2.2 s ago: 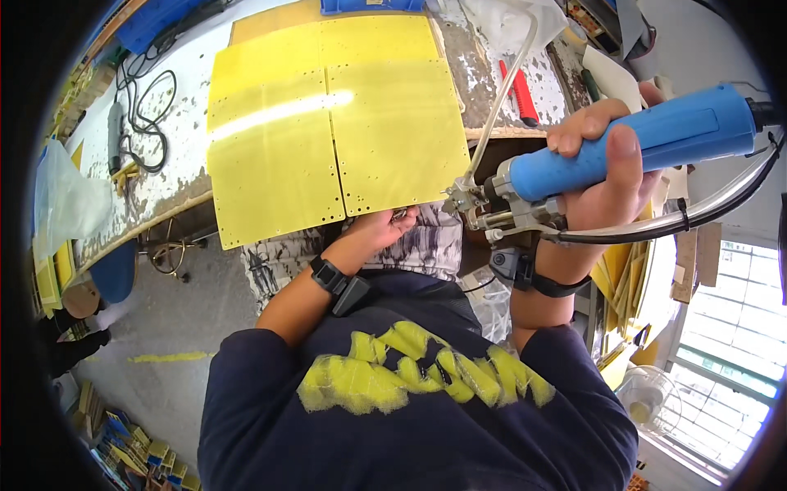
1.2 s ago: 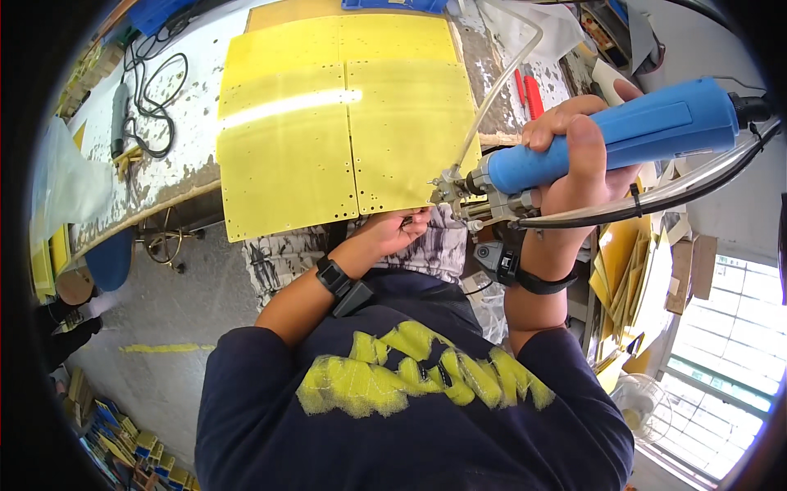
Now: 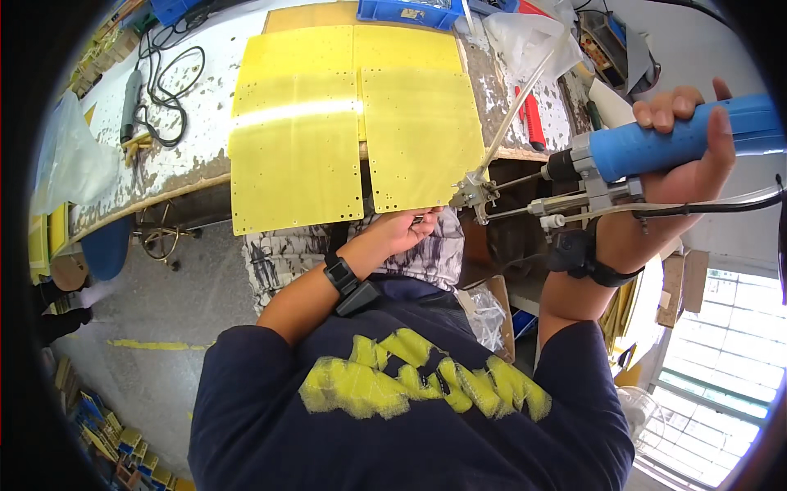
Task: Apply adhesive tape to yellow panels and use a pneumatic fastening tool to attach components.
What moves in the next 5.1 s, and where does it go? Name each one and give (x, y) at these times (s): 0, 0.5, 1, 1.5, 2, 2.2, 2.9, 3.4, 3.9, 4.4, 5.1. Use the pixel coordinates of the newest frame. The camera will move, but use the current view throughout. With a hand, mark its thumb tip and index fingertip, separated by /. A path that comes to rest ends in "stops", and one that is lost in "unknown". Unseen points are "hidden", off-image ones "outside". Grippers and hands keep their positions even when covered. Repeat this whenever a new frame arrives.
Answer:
blue pneumatic screwdriver: (664, 144) (577, 149) (545, 136) (513, 133) (502, 136) (499, 138) (594, 105) (547, 84) (517, 72) (498, 67) (479, 63)
bunch of small metal standoffs: (417, 221) (368, 229) (367, 233) (368, 236) (370, 236) (374, 239) (372, 231) (375, 193) (378, 198) stops
left hand: (431, 202)/(435, 204) (377, 207)/(387, 208) (378, 212)/(375, 210) (380, 205)/(386, 207) (384, 207)/(386, 210) (389, 210)/(394, 212) (384, 208)/(395, 207) (365, 174)/(373, 179) (369, 170)/(377, 164) (370, 169)/(375, 161) (368, 172)/(370, 167)
right hand: (716, 122)/(705, 77) (590, 121)/(609, 74) (530, 99)/(577, 60) (481, 103)/(543, 62) (460, 110)/(521, 62) (457, 117)/(517, 63) (647, 67)/(646, 37) (581, 33)/(597, 10) (521, 22)/(559, 3) (486, 21)/outside (452, 34)/(502, 4)

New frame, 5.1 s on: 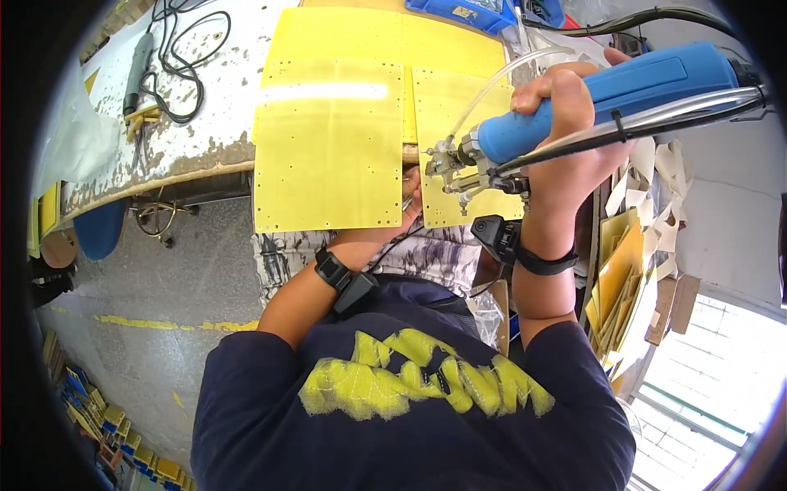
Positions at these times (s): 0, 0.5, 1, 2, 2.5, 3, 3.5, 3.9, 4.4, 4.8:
blue pneumatic screwdriver: (573, 110) (662, 138) (666, 170) (659, 180) (656, 171) (657, 175) (656, 168) (654, 164) (645, 151) (651, 162)
yellow drilled panel: (469, 133) (464, 142) (459, 150) (451, 153) stops
left hand: (401, 174)/(404, 170) (372, 162)/(394, 162) (413, 202)/(413, 182) (446, 216)/(448, 198) (453, 219)/(454, 204) (439, 216)/(440, 204) (459, 221)/(461, 213) (462, 220)/(465, 215) (466, 219)/(470, 216) (472, 220)/(478, 220)
right hand: (560, 77)/(604, 55) (707, 123)/(704, 97) (693, 154)/(702, 142) (668, 164)/(678, 145) (664, 154)/(661, 151) (677, 173)/(681, 143) (681, 167)/(684, 135) (680, 162)/(683, 130) (660, 142)/(671, 118) (674, 159)/(679, 126)

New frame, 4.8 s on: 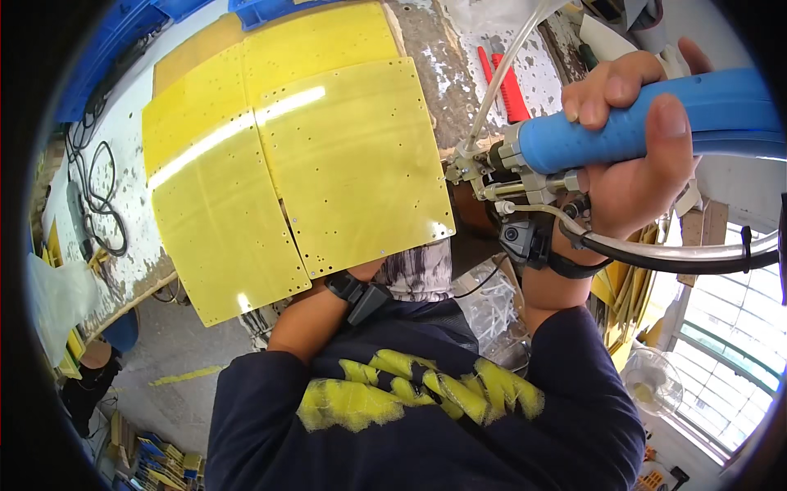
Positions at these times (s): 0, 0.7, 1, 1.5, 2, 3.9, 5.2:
blue pneumatic screwdriver: (627, 128) (656, 200) (642, 232) (637, 250) (638, 249) (635, 232) (615, 130)
left hand: (424, 221)/(436, 216) (448, 243)/(462, 242) (469, 256)/(478, 255) (463, 244)/(468, 242) (466, 245)/(469, 245) (470, 247)/(474, 238) (406, 192)/(415, 186)
right hand: (676, 123)/(672, 37) (709, 216)/(715, 119) (673, 236)/(690, 156) (663, 256)/(690, 174) (667, 258)/(688, 175) (668, 220)/(693, 161) (658, 109)/(673, 42)

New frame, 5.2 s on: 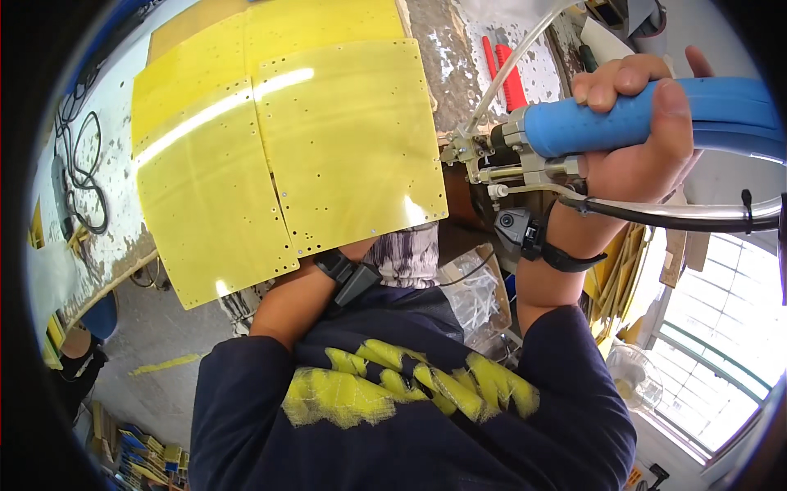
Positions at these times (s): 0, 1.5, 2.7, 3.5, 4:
blue pneumatic screwdriver: (627, 120) (702, 193) (366, 391) (284, 368) (249, 398)
yellow drilled panel: (352, 144) (353, 125) stops
bunch of small metal standoffs: hidden hidden (278, 289) (302, 272) (306, 270)
left hand: (398, 175)/(407, 169) (382, 191)/(385, 177) (285, 266)/(291, 263) (310, 251)/(316, 248) (314, 251)/(318, 246)
right hand: (671, 104)/(685, 49) (762, 196)/(758, 128) unknown

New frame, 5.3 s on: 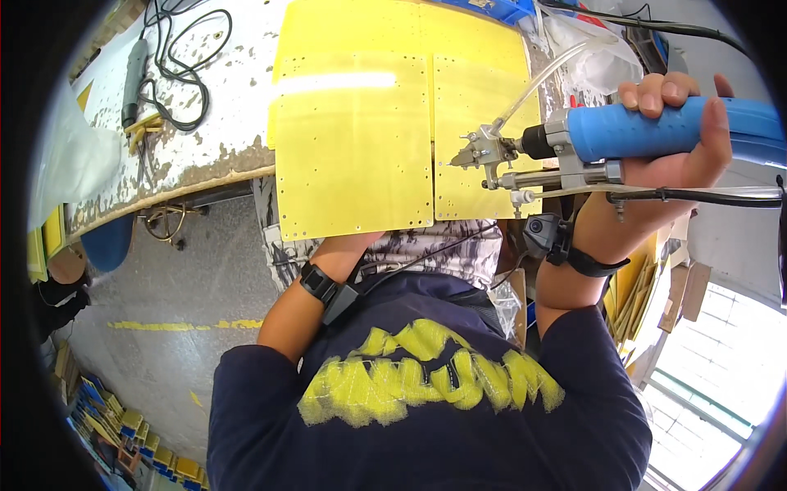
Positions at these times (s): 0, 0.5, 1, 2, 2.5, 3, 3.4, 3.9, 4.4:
blue pneumatic screwdriver: (652, 131) (632, 116) (615, 109) (577, 102) (691, 159) (652, 241) (615, 250) (777, 298) (630, 271)
yellow drilled panel: (353, 142) (353, 144) (354, 144) (355, 145) (358, 141) (358, 140) (358, 145) (368, 139) (366, 136)
bunch of small metal standoffs: hidden hidden hidden hidden hidden (341, 241) (358, 239) (355, 242) (362, 229)
left hand: (370, 178)/(389, 159) (391, 164)/(415, 151) (392, 168)/(418, 156) (378, 178)/(405, 163) (403, 183)/(402, 162) (343, 216)/(346, 210) (358, 213)/(364, 209) (362, 216)/(362, 208) (365, 202)/(370, 199)
right hand: (711, 116)/(708, 75) (688, 94)/(687, 55) (660, 79)/(667, 37) (576, 61)/(612, 16) (768, 166)/(751, 103) (739, 265)/(741, 150) (733, 278)/(732, 117) unknown

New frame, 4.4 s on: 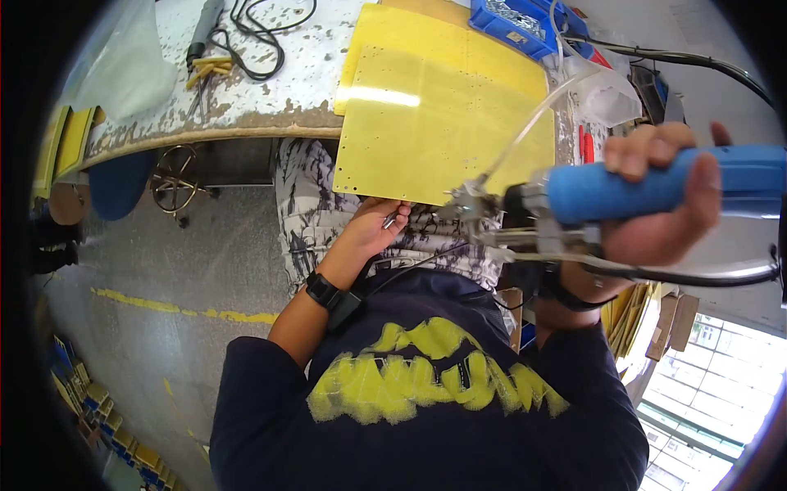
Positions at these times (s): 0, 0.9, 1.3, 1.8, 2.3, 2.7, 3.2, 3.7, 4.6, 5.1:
blue pneumatic screwdriver: (642, 189) (555, 150) (554, 152) (550, 151) (604, 59) (536, 36) (531, 32) (474, 27) (453, 34) (449, 30)
bunch of small metal standoffs: (390, 221) (388, 230) (391, 230) (389, 229) (367, 226) (331, 205) (337, 200) (347, 191) stops
left hand: (397, 196)/(402, 194) (398, 207)/(400, 204) (400, 208)/(402, 205) (402, 205)/(406, 202) (372, 197)/(381, 195) (326, 185)/(336, 176) (328, 176)/(339, 170) (347, 157)/(361, 157) (352, 155)/(371, 153) (359, 156)/(372, 155)
right hand: (711, 168)/(707, 115) (557, 99)/(612, 68) (545, 102)/(602, 70) (542, 104)/(595, 71) (662, 3)/(653, 2) outside outside outside outside outside

